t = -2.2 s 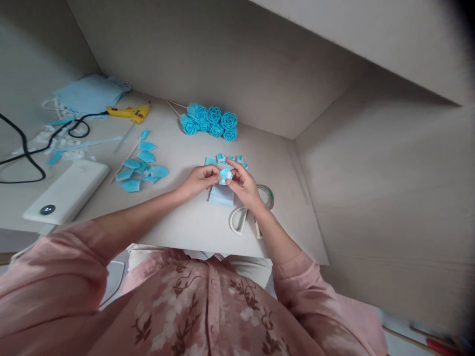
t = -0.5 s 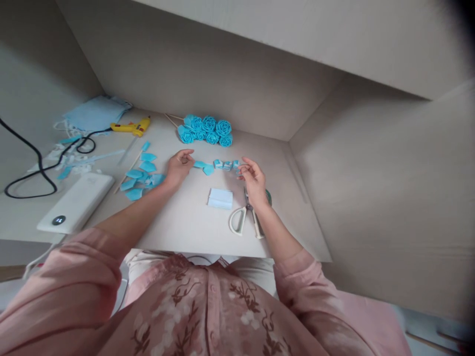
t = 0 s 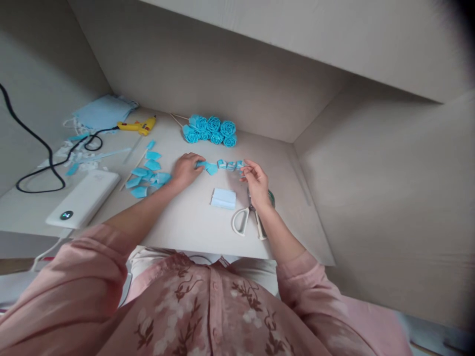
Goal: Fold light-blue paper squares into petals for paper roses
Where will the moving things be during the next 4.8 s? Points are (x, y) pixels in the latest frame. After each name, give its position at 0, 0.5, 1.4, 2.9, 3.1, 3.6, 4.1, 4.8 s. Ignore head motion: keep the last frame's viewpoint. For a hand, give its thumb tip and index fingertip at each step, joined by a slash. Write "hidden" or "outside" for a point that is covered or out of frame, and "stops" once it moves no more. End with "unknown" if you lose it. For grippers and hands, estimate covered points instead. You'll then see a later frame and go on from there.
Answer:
folded light-blue paper petal: (201, 164) (222, 166) (229, 181) (226, 179) (219, 167) (204, 163) stops
left hand: (201, 166)/(204, 162) (216, 167)/(214, 171) (227, 187)/(217, 189) (226, 182)/(218, 184) (219, 170)/(213, 174) (196, 160)/(197, 150) (196, 164)/(201, 151) (219, 176)/(223, 173)
right hand: (244, 168)/(244, 161) (241, 169)/(237, 163) (232, 176)/(229, 165) (230, 176)/(227, 165) (237, 170)/(234, 162) (241, 168)/(239, 162) (227, 183)/(227, 183) (224, 188)/(226, 190)

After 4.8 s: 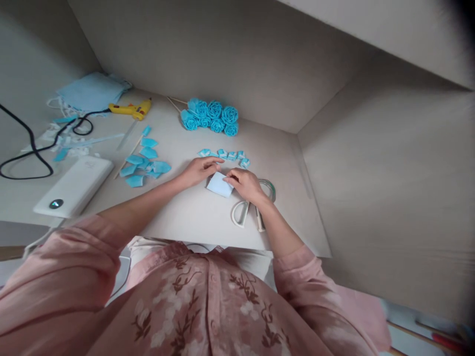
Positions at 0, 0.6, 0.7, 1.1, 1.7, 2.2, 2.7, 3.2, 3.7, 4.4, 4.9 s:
light-blue paper square: (220, 184) (218, 183) (218, 183) (218, 180) (223, 166) (219, 164) (220, 161) (222, 161) (223, 165) (227, 162) (223, 162)
left hand: (220, 167)/(224, 163) (217, 178)/(219, 177) (216, 179)/(219, 177) (222, 180)/(221, 176) (223, 168)/(216, 175) (221, 162)/(215, 170) (223, 162)/(219, 171) (225, 172)/(224, 158) (225, 174)/(226, 160) (227, 170)/(222, 176) (223, 164)/(217, 174)
right hand: (224, 179)/(226, 181) (225, 180)/(222, 178) (224, 183)/(223, 180) (225, 179)/(226, 180) (235, 166)/(234, 157) (233, 169)/(233, 154) (230, 170)/(229, 170) (232, 170)/(230, 171) (227, 173)/(230, 154) (228, 174)/(231, 153) (236, 173)/(229, 153)

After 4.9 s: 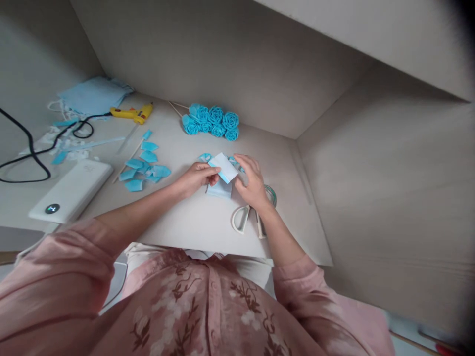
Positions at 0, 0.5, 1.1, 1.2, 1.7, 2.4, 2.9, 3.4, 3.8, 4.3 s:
light-blue paper square: (223, 168) (224, 168) (224, 168) (225, 169) (229, 171) (227, 183) (223, 182) stops
left hand: (224, 170)/(217, 179) (225, 174)/(217, 181) (226, 176)/(220, 183) (227, 177)/(220, 184) (226, 173)/(218, 179) (227, 181)/(219, 188) (226, 175)/(218, 184) (225, 174)/(220, 181) stops
right hand: (237, 178)/(230, 159) (226, 181)/(224, 183) (230, 176)/(231, 171) (230, 176)/(232, 164) (226, 179)/(228, 160) (230, 175)/(230, 175) (231, 179)/(227, 178) (233, 174)/(227, 168) (227, 177)/(229, 184) (226, 177)/(228, 182)

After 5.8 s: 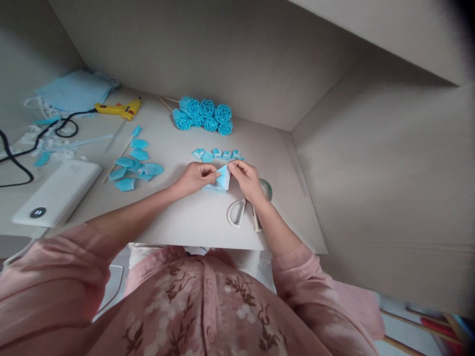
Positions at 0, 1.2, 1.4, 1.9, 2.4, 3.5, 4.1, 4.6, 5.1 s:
light-blue paper square: (223, 177) (216, 164) (216, 164) (219, 164) (218, 168) (219, 175) (218, 175) (219, 178) (220, 178)
right hand: (227, 165)/(227, 173) (221, 174)/(218, 175) (221, 172)/(221, 173) (221, 172)/(222, 159) (220, 173)/(219, 166) (225, 172)/(215, 173) (232, 164)/(223, 156) (230, 164)/(220, 167) (225, 169)/(222, 168)

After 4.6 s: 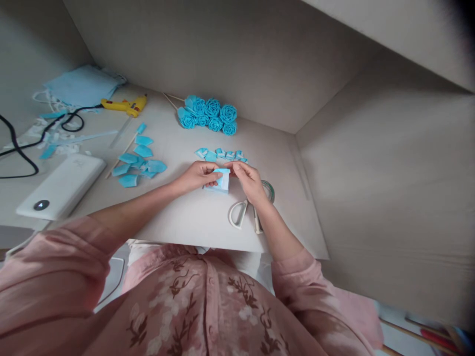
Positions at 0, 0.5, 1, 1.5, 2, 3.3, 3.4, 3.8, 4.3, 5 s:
light-blue paper square: (222, 178) (223, 178) (222, 178) (221, 165) (224, 163) (228, 168) (229, 167) (227, 168) (222, 165) (223, 164)
left hand: (224, 177)/(216, 180) (227, 175)/(217, 181) (224, 169)/(217, 179) (219, 163)/(216, 171) (223, 164)/(218, 175) (224, 172)/(219, 177) (226, 173)/(220, 176) (223, 165)/(218, 172) stops
right hand: (234, 164)/(223, 166) (228, 169)/(225, 168) (230, 168)/(226, 166) (231, 175)/(225, 158) (224, 174)/(223, 174) (228, 169)/(230, 158) (230, 168)/(232, 156) (228, 170)/(230, 154) (236, 165)/(235, 151) (225, 172)/(225, 174)

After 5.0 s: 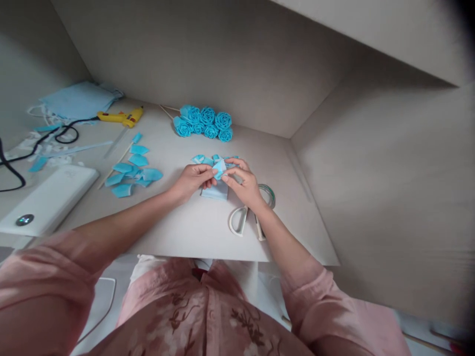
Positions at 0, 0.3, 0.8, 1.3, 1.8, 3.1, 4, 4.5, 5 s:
light-blue paper square: (220, 169) (221, 169) (221, 170) (220, 173) (220, 181) (218, 174) (217, 172) stops
left hand: (222, 172)/(215, 180) (222, 173)/(215, 181) (222, 174)/(215, 182) (224, 179)/(216, 183) (225, 184)/(215, 186) (221, 176)/(215, 180) (221, 174)/(213, 177) (221, 176)/(215, 178) (219, 172)/(213, 174)
right hand: (222, 177)/(222, 179) (222, 176)/(226, 177) (223, 174)/(224, 164) (221, 176)/(220, 174) (225, 174)/(223, 177) (224, 173)/(220, 164) (223, 177)/(225, 179) (223, 174)/(223, 165) (243, 155)/(239, 154)

